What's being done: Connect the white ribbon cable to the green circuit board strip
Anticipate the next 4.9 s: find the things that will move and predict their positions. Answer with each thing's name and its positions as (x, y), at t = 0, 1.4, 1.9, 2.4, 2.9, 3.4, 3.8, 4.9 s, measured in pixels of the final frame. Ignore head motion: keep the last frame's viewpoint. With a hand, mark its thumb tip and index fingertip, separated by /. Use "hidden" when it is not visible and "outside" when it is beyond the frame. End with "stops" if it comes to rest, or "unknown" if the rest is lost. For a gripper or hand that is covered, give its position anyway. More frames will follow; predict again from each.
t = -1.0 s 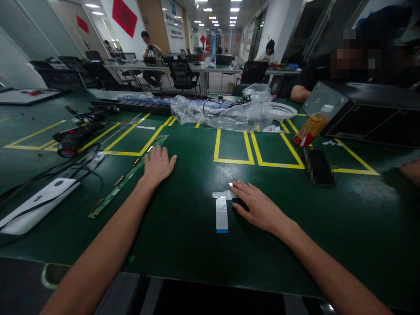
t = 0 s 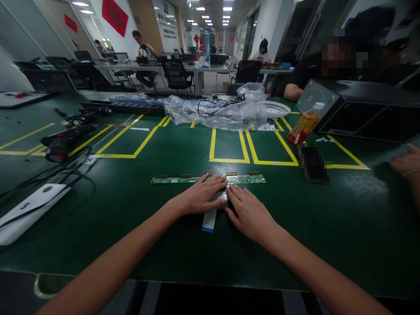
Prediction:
white ribbon cable with blue end: (211, 215) (217, 215) (163, 164) (187, 173) (219, 209) (220, 209) (208, 215) (218, 215)
green circuit board strip: (209, 179) (211, 179) (127, 177) (124, 179) (124, 179) (137, 173) (211, 181) (213, 179)
left hand: (226, 202)/(229, 183) (226, 199)/(235, 187) (160, 159)/(155, 155) (180, 165)/(173, 157) (195, 170)/(190, 158) (170, 161)/(163, 157) (225, 198)/(229, 183) (226, 202)/(235, 187)
right hand: (227, 208)/(226, 189) (240, 188)/(231, 178) (240, 190)/(231, 183) (240, 191)/(231, 182) (232, 202)/(225, 186) (233, 202)/(227, 188) (226, 209)/(221, 193) (241, 187)/(233, 182)

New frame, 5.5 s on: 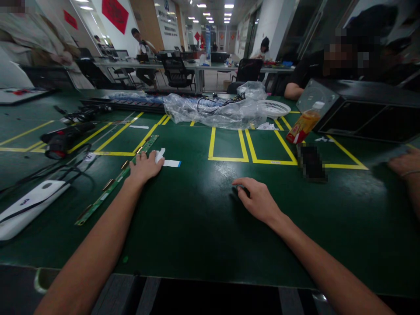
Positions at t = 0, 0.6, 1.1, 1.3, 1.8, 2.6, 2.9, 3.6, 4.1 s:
white ribbon cable with blue end: (167, 162) (220, 209) (219, 209) (219, 209) (216, 215) (215, 213) (211, 191) (194, 178) (216, 199)
green circuit board strip: (123, 175) (122, 175) (121, 174) (122, 174) (207, 180) (210, 178) (186, 170) (123, 174) (123, 174)
left hand: (163, 157)/(154, 152) (221, 197)/(222, 175) (158, 157)/(148, 155) (158, 154)/(146, 154) (225, 201)/(231, 184) (222, 201)/(232, 185) (210, 181)/(213, 169) (194, 171)/(195, 161) (195, 165)/(196, 161)
right hand: (239, 188)/(231, 185) (230, 201)/(222, 185) (232, 199)/(224, 187) (233, 200)/(225, 187) (227, 206)/(223, 189) (236, 196)/(226, 186) (240, 189)/(231, 183) (236, 191)/(229, 186) (232, 195)/(225, 183)

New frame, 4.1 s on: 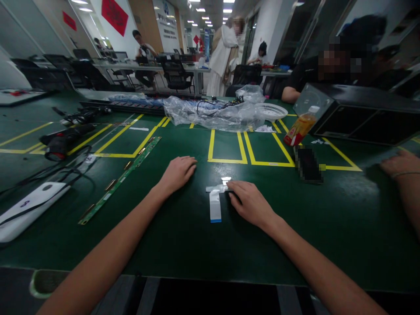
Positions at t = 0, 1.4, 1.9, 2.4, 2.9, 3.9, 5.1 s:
white ribbon cable with blue end: (215, 200) (212, 218) (215, 216) (159, 164) (211, 201) (216, 206) (214, 215)
green circuit board strip: (124, 176) (211, 181) (212, 179) (116, 177) (116, 179) (127, 173) (208, 179)
left hand: (195, 167)/(196, 162) (223, 203)/(230, 185) (224, 203)/(233, 188) (156, 158)/(147, 154) (213, 191)/(215, 174) (162, 157)/(153, 158) (224, 203)/(226, 182)
right hand: (231, 196)/(224, 184) (225, 207)/(226, 190) (238, 189)/(233, 184) (240, 188)/(235, 184) (235, 195)/(229, 185) (230, 205)/(224, 188) (224, 207)/(223, 187)

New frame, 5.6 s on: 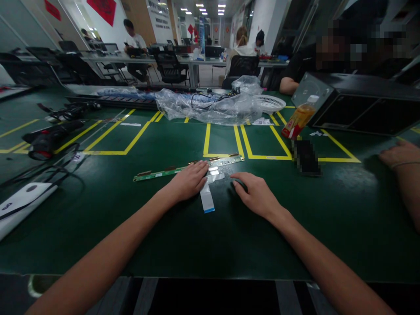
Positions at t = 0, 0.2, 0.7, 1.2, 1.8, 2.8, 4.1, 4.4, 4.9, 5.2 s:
white ribbon cable with blue end: (206, 192) (196, 186) (158, 165) (166, 167) (206, 195) (204, 209) (201, 185) (150, 162) (172, 168) (212, 206)
green circuit board strip: (190, 169) (181, 166) (115, 173) (94, 179) (94, 179) (202, 169) (174, 165) (106, 179) (101, 180) (101, 180)
left hand: (207, 179)/(209, 167) (198, 173)/(199, 161) (156, 156)/(152, 153) (167, 159)/(164, 152) (159, 154)/(153, 149) (217, 187)/(217, 171) (202, 174)/(204, 162) (146, 156)/(137, 153) (172, 162)/(165, 155) (218, 193)/(221, 176)
right hand: (234, 183)/(228, 178) (234, 184)/(228, 179) (232, 185)/(227, 180) (232, 187)/(225, 182) (226, 195)/(218, 181) (224, 199)/(217, 186) (234, 186)/(229, 185) (235, 186)/(229, 184) (233, 186)/(227, 185) (227, 197)/(220, 179)

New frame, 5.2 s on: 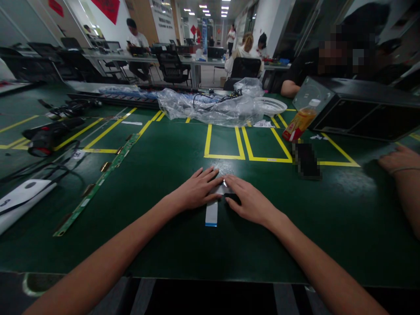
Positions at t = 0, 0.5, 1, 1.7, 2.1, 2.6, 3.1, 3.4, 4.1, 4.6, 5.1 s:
white ribbon cable with blue end: (213, 207) (212, 201) (213, 202) (208, 213) (211, 212) (212, 212) (157, 162) (151, 159) (213, 200) stops
green circuit board strip: (102, 179) (101, 178) (116, 171) (204, 176) (204, 176) (206, 176) (117, 173) (105, 177) (106, 177) (109, 176) (114, 172)
left hand: (219, 194)/(222, 177) (146, 155)/(130, 155) (155, 155)/(143, 154) (222, 200)/(225, 179) (222, 202)/(224, 179) (219, 197)/(228, 182) (154, 156)/(148, 152) (148, 153)/(137, 150) (213, 184)/(214, 167) (147, 155)/(132, 154) (154, 154)/(137, 152)
right hand: (228, 198)/(221, 180) (229, 194)/(224, 184) (229, 197)/(223, 184) (225, 201)/(220, 187) (225, 200)/(222, 186) (228, 192)/(223, 183) (232, 189)/(228, 182) (232, 189)/(227, 182) (226, 200)/(219, 184) stops

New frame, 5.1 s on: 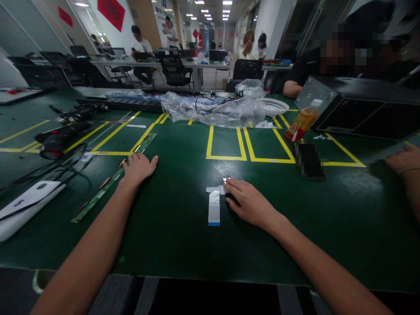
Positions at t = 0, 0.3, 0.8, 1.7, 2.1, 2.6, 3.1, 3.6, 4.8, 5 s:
white ribbon cable with blue end: (215, 203) (212, 207) (208, 213) (213, 213) (176, 166) (173, 164) (217, 202) (216, 203) (214, 212) (214, 211)
green circuit board strip: (119, 173) (179, 165) (207, 176) (208, 175) (138, 173) (120, 176) (120, 176) (122, 173) (208, 176) (209, 176)
left hand: (157, 155)/(141, 154) (200, 176)/(198, 162) (222, 197)/(226, 180) (222, 199)/(230, 183) (174, 161)/(169, 154) (173, 160)/(163, 152) (206, 179)/(207, 166) (159, 157)/(143, 154) (222, 202)/(228, 180) (221, 202)/(228, 179)
right hand: (229, 200)/(221, 186) (226, 203)/(219, 189) (226, 202)/(220, 187) (231, 193)/(224, 186) (236, 187)/(230, 184) (234, 188)/(228, 185) (229, 200)/(221, 187) (229, 201)/(223, 185) stops

